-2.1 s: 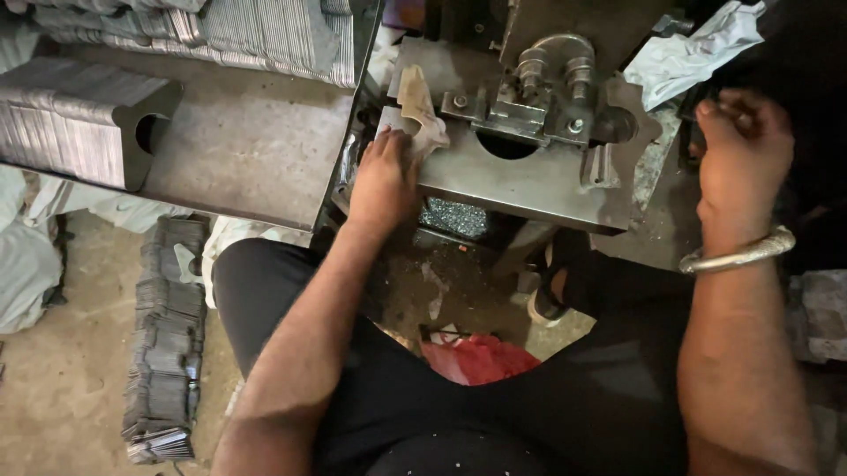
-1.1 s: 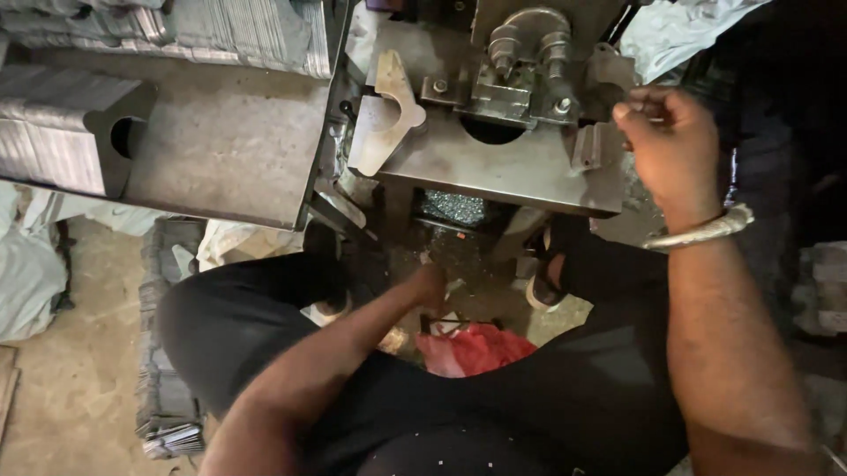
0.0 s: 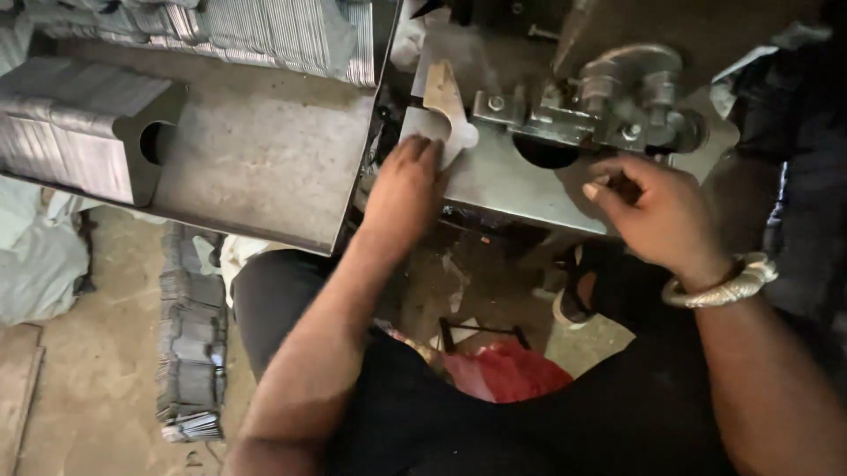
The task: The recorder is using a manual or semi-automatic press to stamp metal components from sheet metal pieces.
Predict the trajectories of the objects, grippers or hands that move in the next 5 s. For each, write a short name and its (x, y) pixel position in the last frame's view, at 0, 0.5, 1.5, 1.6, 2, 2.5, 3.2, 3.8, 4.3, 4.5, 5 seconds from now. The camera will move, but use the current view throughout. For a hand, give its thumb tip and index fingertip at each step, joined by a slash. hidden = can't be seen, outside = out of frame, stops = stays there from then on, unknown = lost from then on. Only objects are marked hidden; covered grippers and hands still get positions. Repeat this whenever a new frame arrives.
flat notched metal plate: (453, 124) (511, 164) (565, 201) (562, 199) (561, 195) (562, 194) (559, 180) (556, 215) (556, 195) (558, 196) (676, 201)
flat notched metal plate: hidden (453, 137) (453, 137) (453, 137) (453, 137) (453, 137) (453, 137) (453, 137) (453, 137) (462, 124) (573, 176)
left hand: (440, 172)/(432, 140) (488, 209)/(496, 175) (536, 253)/(555, 211) (535, 255)/(552, 213) (536, 257)/(551, 217) (528, 251)/(550, 206) (548, 242)/(557, 205) (466, 187)/(454, 152) (430, 176)/(434, 148) (455, 177)/(458, 142) (554, 234)/(565, 202)
right hand: (585, 191)/(592, 169) (591, 186)/(601, 172) (602, 200)/(607, 185) (605, 202)/(607, 187) (601, 213)/(605, 198) (591, 223)/(597, 206) (585, 228)/(566, 189) (565, 200)/(555, 213) (560, 168)/(548, 181) (561, 167)/(549, 179) (699, 191)/(693, 188)

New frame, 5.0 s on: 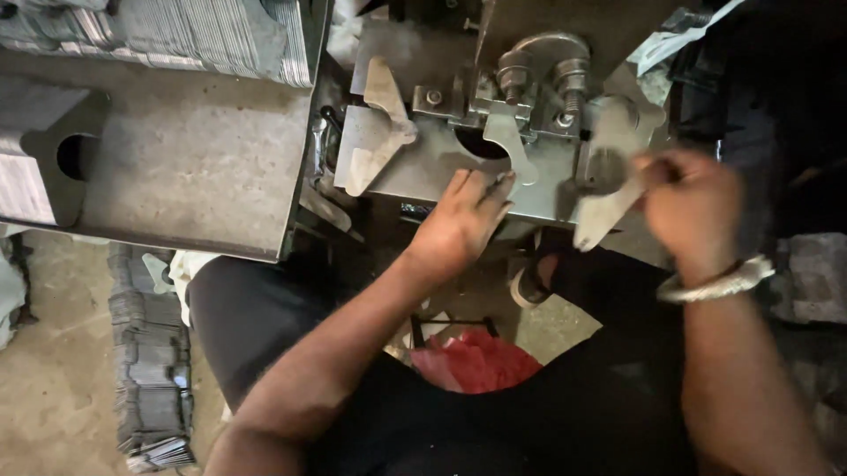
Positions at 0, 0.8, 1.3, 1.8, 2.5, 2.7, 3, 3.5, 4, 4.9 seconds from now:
flat notched metal plate: (622, 175) (635, 120) hidden hidden hidden hidden hidden hidden hidden hidden
flat notched metal plate: (516, 156) (516, 157) (484, 194) (503, 171) (554, 189) (651, 128) (631, 116) hidden hidden hidden
flat notched metal plate: (393, 127) (393, 127) (393, 127) (389, 114) (504, 159) (516, 154) (514, 152) (516, 156) (503, 198) (503, 166)
flat notched metal plate: hidden hidden hidden hidden (395, 122) (395, 122) (395, 122) (395, 122) (395, 122) (470, 148)
left hand: (506, 216)/(514, 183) (497, 214)/(509, 177) (448, 192)/(434, 154) (375, 170)/(374, 136) (490, 213)/(498, 183) (505, 209)/(509, 177) (490, 214)/(504, 185) (503, 207)/(508, 175) (414, 168)/(396, 132) (442, 198)/(453, 167)
right hand: (641, 164)/(637, 161) (627, 130)/(633, 115) (503, 209)/(495, 198) (506, 144)/(497, 160) (567, 177)/(571, 178) (674, 119)/(672, 119) (644, 100)/(654, 96) (544, 186)/(539, 148) (504, 186)/(497, 192) (515, 143)/(504, 152)

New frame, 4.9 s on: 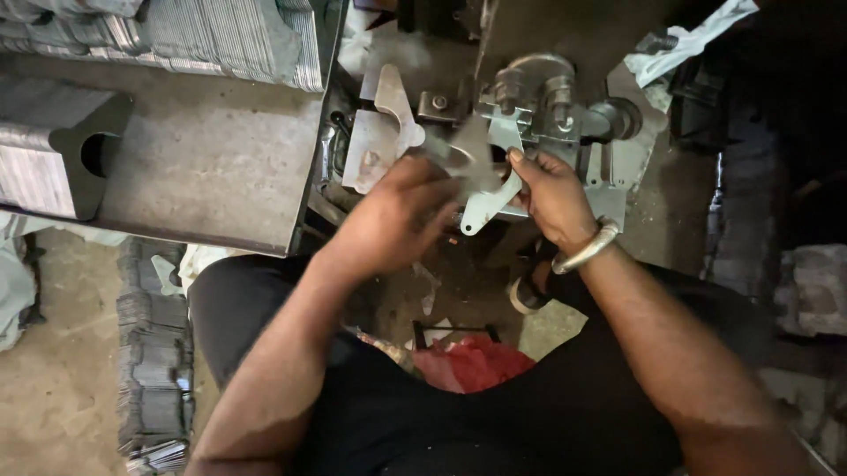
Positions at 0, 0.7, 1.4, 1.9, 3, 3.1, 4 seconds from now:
flat notched metal plate: (506, 177) (630, 132) (615, 140) (615, 140) (615, 140) (615, 140) hidden
flat notched metal plate: (474, 159) (513, 165) (517, 167) (484, 208) (506, 179) (508, 178) (616, 135)
flat notched metal plate: (402, 130) (402, 130) (402, 130) (402, 130) (465, 162) (486, 181) (521, 164)
left hand: (447, 207)/(457, 178) (494, 223)/(503, 187) (503, 226)/(510, 188) (469, 213)/(461, 159) (447, 205)/(451, 178) (462, 223)/(467, 196) (497, 227)/(511, 203)
right hand: (517, 156)/(506, 165) (645, 112)/(651, 110) (710, 110)/(690, 105) (502, 220)/(492, 204) (513, 158)/(502, 166) (517, 163)/(508, 169) (640, 110)/(650, 106)

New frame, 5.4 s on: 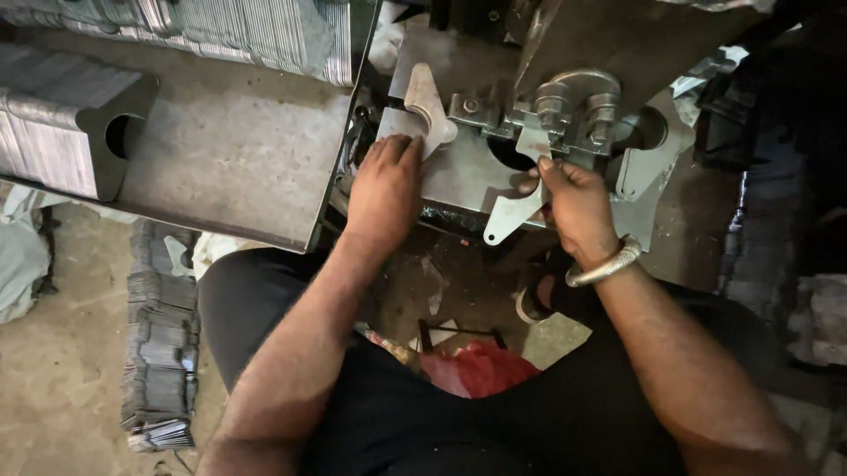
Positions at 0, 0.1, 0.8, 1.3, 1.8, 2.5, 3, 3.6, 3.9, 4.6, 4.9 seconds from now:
flat notched metal plate: (535, 188) (537, 186) (688, 155) (669, 150) (669, 150) (669, 150) hidden hidden hidden hidden hidden
flat notched metal plate: (434, 119) (436, 114) (552, 173) (550, 173) (532, 189) (539, 183) (530, 204) (666, 150) (663, 154) hidden hidden
flat notched metal plate: hidden hidden (436, 130) (436, 130) (436, 130) (436, 130) (528, 174) (547, 168) (550, 171) (530, 207) (541, 185)
left hand: (420, 166)/(420, 139) (426, 164)/(426, 136) (536, 227)/(542, 196) (534, 230)/(543, 195) (529, 232)/(529, 201) (413, 170)/(417, 137) (491, 230)/(503, 200) (524, 232)/(539, 197) (529, 229)/(543, 192) (479, 195)/(470, 159) (425, 175)/(417, 142)
right hand: (544, 162)/(533, 175) (545, 161)/(532, 176) (709, 140)/(711, 141) (689, 136)/(693, 125) (546, 230)/(540, 200) (545, 158)/(535, 171) (546, 174)/(542, 179) (690, 115)/(692, 113) (693, 123)/(702, 113) (536, 218)/(532, 209) (548, 158)/(537, 168)

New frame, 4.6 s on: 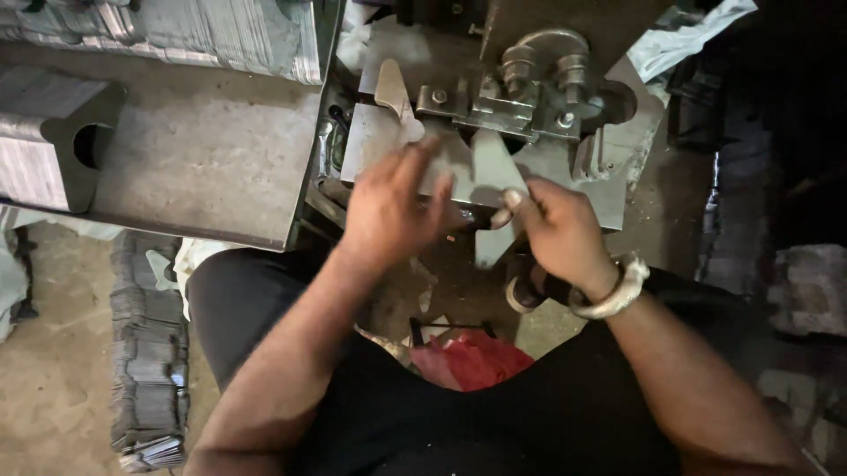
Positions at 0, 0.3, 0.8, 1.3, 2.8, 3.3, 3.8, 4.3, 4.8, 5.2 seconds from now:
flat notched metal plate: (503, 193) (514, 173) (513, 175) (618, 168) (647, 119) (647, 119) hidden hidden hidden hidden
flat notched metal plate: (401, 114) (407, 113) (444, 129) (522, 150) (517, 181) (509, 172) (550, 193) (638, 121) (652, 123) hidden
flat notched metal plate: hidden hidden hidden (416, 113) (416, 113) (413, 112) (525, 163) (533, 147) (530, 153) (495, 185)
left hand: (450, 182)/(439, 148) (400, 169)/(390, 136) (433, 175)/(438, 141) (511, 206)/(517, 173) (415, 165)/(404, 129) (390, 163)/(395, 135) (496, 210)/(507, 180) (513, 208)/(521, 173) (511, 211)/(519, 175) (471, 190)/(468, 149)
right hand: (509, 203)/(505, 196) (520, 146)/(510, 156) (518, 150)/(507, 161) (636, 156)/(637, 153) (525, 161)/(512, 169) (518, 148)/(507, 159) (561, 188)/(558, 183) (667, 93)/(669, 91) (573, 171)/(562, 143) (514, 206)/(513, 201)

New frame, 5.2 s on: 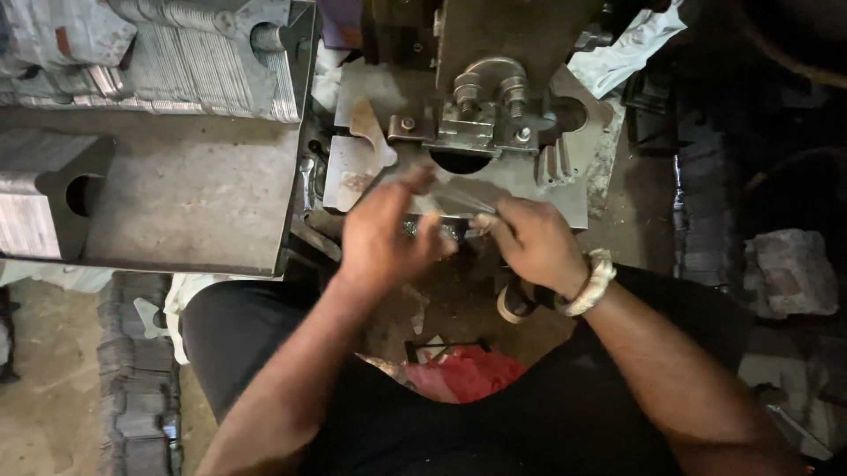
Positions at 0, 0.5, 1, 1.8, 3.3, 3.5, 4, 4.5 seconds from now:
flat notched metal plate: (463, 204) (473, 188) (480, 184) (624, 133) hidden hidden hidden hidden
rust-stained notched metal plate: (376, 148) (370, 156) (542, 336) (555, 329) hidden hidden hidden hidden
stack of punched metal plates: (582, 135) (582, 135) (582, 135) (582, 135) (583, 121) (578, 132) (571, 163) (571, 166)
left hand: (440, 211)/(433, 173) (358, 173)/(356, 156) (548, 350)/(539, 349) (561, 346)/(548, 343) (576, 181)/(591, 127) (580, 186)/(590, 138) (576, 158)/(578, 129) (564, 144)/(568, 128)
right hand: (486, 222)/(485, 218) (482, 166)/(473, 179) (489, 167)/(480, 172) (637, 117)/(630, 119) (617, 108)/(584, 130) (619, 112)/(578, 135) (611, 118)/(591, 134) (576, 175)/(580, 128)

